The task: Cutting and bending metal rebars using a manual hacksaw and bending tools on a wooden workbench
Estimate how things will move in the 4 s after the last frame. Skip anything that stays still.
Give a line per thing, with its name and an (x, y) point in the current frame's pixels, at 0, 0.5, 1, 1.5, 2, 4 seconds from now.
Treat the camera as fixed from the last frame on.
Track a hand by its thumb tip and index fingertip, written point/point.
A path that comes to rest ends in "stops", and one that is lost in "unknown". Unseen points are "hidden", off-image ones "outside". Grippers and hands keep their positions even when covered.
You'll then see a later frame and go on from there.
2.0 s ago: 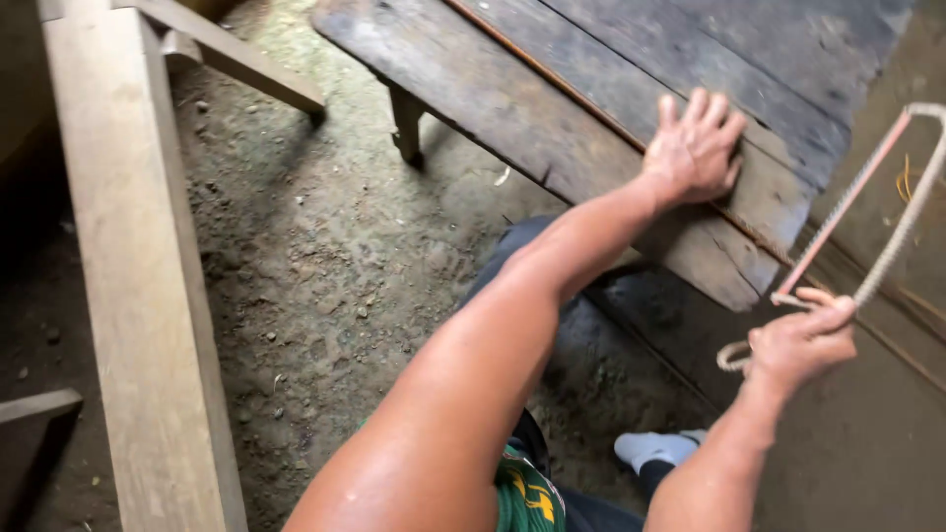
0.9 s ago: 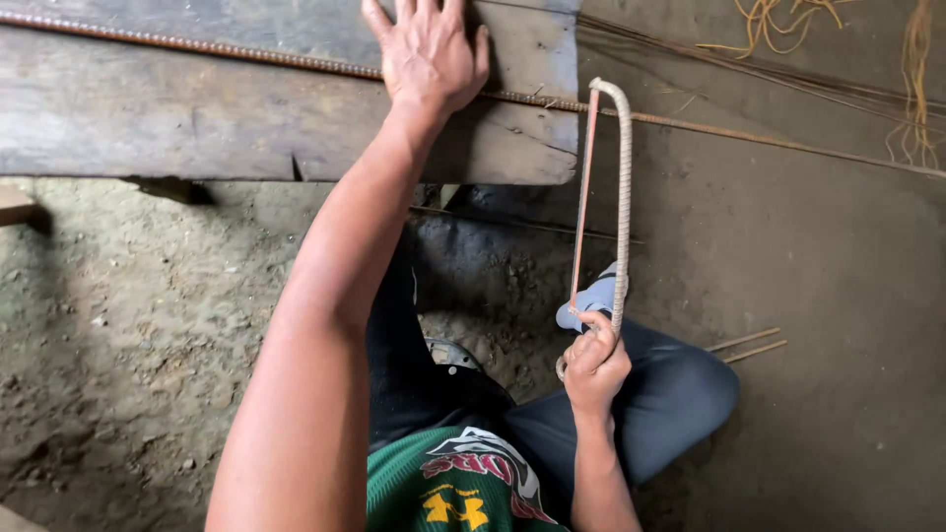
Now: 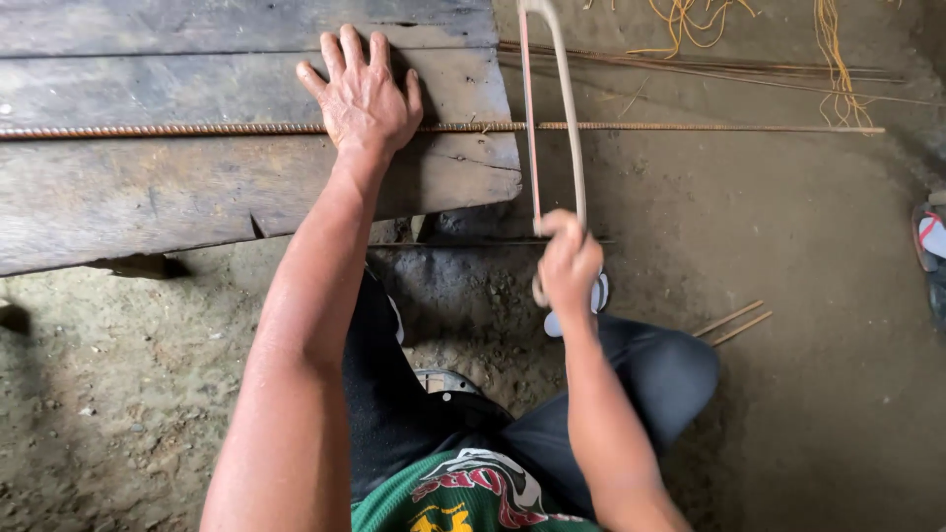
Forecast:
hacksaw with bent rebar frame: (553, 140) (560, 106) (548, 123) (546, 174) (533, 174) (549, 138)
right hand: (574, 228)/(541, 231) (576, 188)/(546, 188) (551, 212)/(543, 204) (543, 273)/(542, 287) (532, 291)/(530, 297) (556, 233)/(555, 264)

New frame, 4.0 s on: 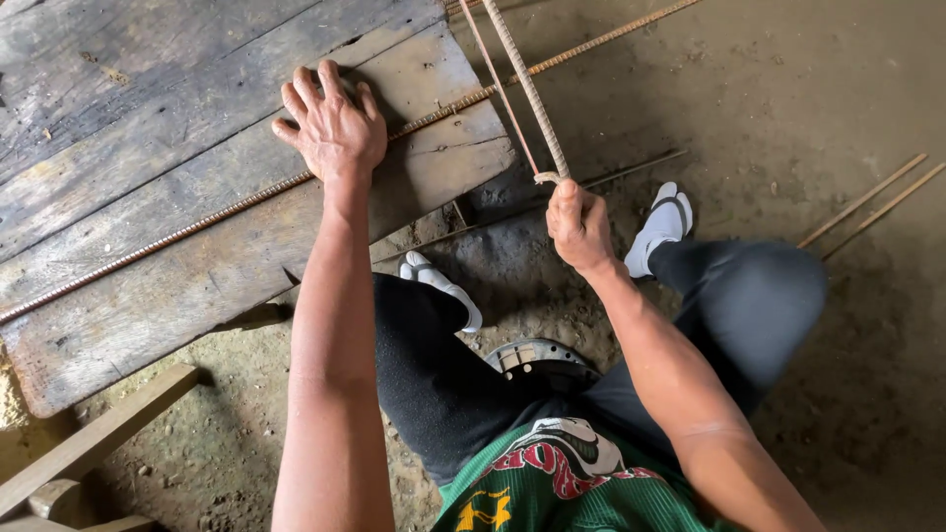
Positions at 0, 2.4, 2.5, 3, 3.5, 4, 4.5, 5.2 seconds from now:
hacksaw with bent rebar frame: (520, 92) (542, 131) (520, 72) (485, 43) (485, 41) (486, 40) (493, 31) (508, 31)
left hand: (361, 91)/(337, 76) (354, 84)/(333, 73) (355, 80)/(333, 71) (393, 116)/(382, 114) (418, 128)/(405, 125) (423, 122)/(406, 120) (422, 99)/(403, 122) (455, 107)/(412, 111)
right hand: (561, 188)/(574, 219) (600, 235)/(596, 249) (583, 175)/(556, 184) (551, 96)/(547, 132) (565, 105)/(552, 136) (553, 105)/(537, 143) (525, 117)/(517, 151) (530, 120)/(519, 168)

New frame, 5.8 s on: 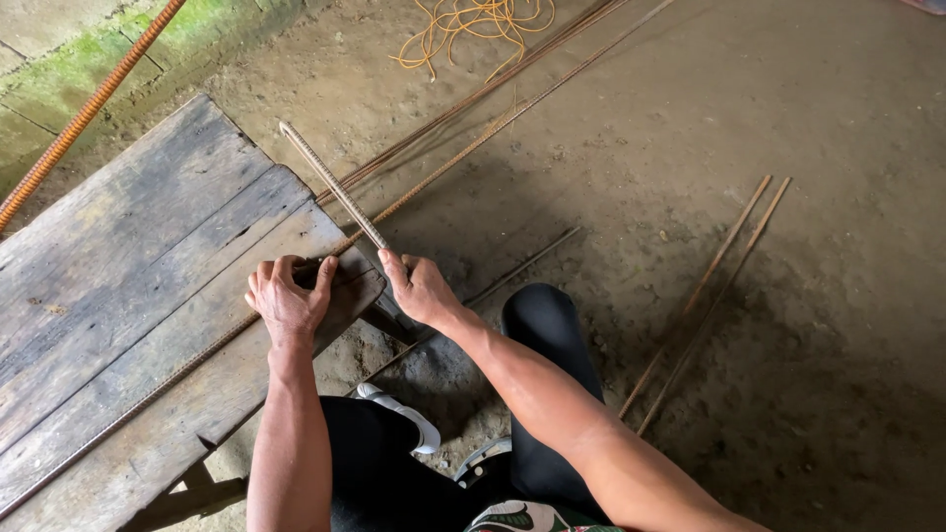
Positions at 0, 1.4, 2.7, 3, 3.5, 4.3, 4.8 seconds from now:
hacksaw with bent rebar frame: (340, 194) (339, 193) (350, 199) (366, 221) (401, 242) (420, 239) (442, 241)
left hand: (336, 260)/(301, 266) (332, 256)/(301, 266) (279, 247)/(257, 254) (277, 245)/(256, 253) stops
right hand: (376, 256)/(397, 289) (382, 257)/(402, 292) (402, 264)/(408, 286) (410, 280)/(426, 295) (448, 317)/(465, 321) (491, 317)/(491, 317) (516, 321)/(521, 325)

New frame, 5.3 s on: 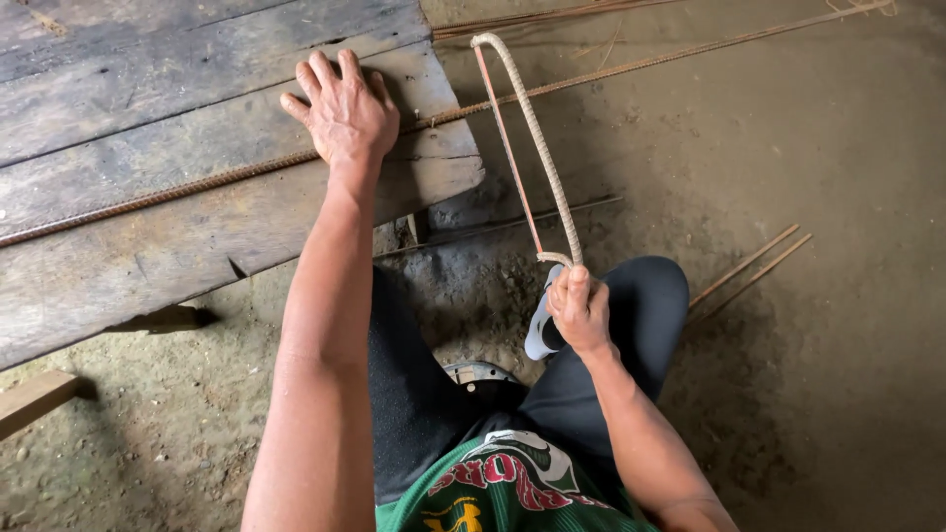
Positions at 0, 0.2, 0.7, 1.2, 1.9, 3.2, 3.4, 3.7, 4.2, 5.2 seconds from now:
hacksaw with bent rebar frame: (529, 160) (526, 162) (531, 177) (530, 164) (529, 164) (528, 172) (539, 170) (539, 171) (525, 173) (516, 175)
left hand: (372, 80)/(349, 71) (374, 80)/(349, 65) (371, 78)/(349, 63) (370, 79)/(345, 53) (366, 82)/(344, 53) (454, 122)/(453, 131) (467, 119)/(461, 121) (448, 113)/(452, 126) (466, 111)/(450, 125) (460, 119)/(452, 128)
right hand: (571, 284)/(565, 298) (570, 286)/(564, 300) (573, 302)/(571, 314) (570, 286)/(572, 295) (562, 296)/(570, 309) (570, 290)/(569, 323) (578, 291)/(577, 318) (581, 294)/(576, 322) (565, 291)/(567, 321) (568, 293)/(560, 311)

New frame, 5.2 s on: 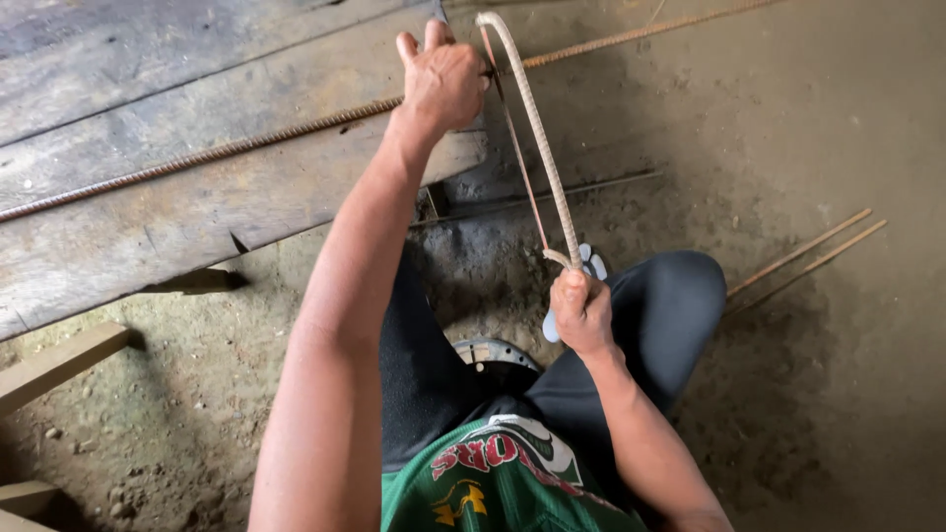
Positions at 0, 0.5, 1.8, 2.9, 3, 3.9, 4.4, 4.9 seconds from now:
hacksaw with bent rebar frame: (532, 148) (523, 118) (527, 63) (550, 106) (560, 126) (507, 31) (535, 147) (505, 34)
left hand: (474, 85)/(464, 96) (471, 80)/(462, 87) (393, 47)/(370, 5) (384, 52)/(365, 6) (382, 64)/(371, 6) (392, 48)/(367, 2) stops
right hand: (580, 278)/(573, 297) (561, 249)/(555, 237) (583, 198)/(578, 186) (603, 247)/(597, 233) (607, 258)/(594, 247) (559, 158)/(562, 182) (542, 87)/(528, 128) (541, 123)/(521, 151)

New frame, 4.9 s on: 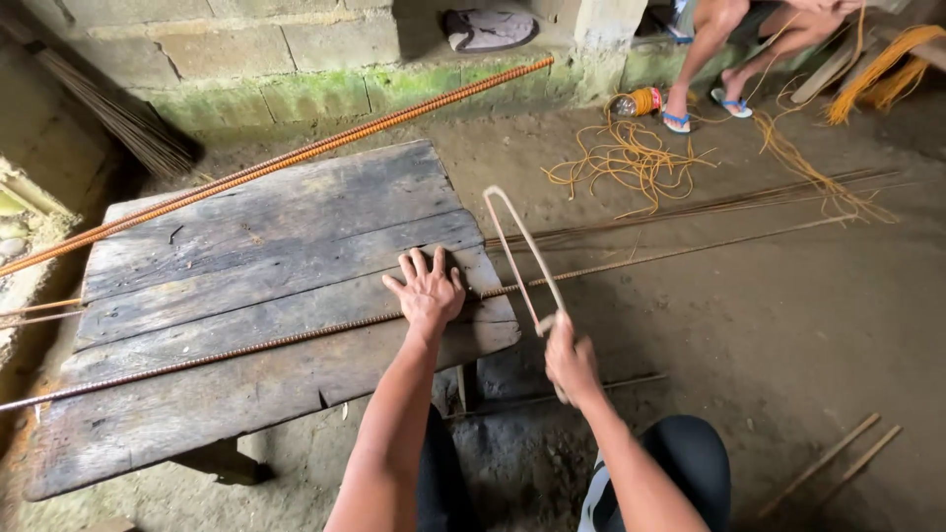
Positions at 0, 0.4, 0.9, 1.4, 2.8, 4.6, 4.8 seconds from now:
hacksaw with bent rebar frame: (528, 266) (531, 287) (525, 282) (518, 277) (518, 276) (553, 297) (537, 306)
right hand: (556, 320)/(543, 342) (568, 337)/(551, 359) (546, 339)/(545, 363) (534, 349)/(536, 381) (551, 351)/(543, 380) (585, 413)/(590, 397) (578, 415)/(580, 406)

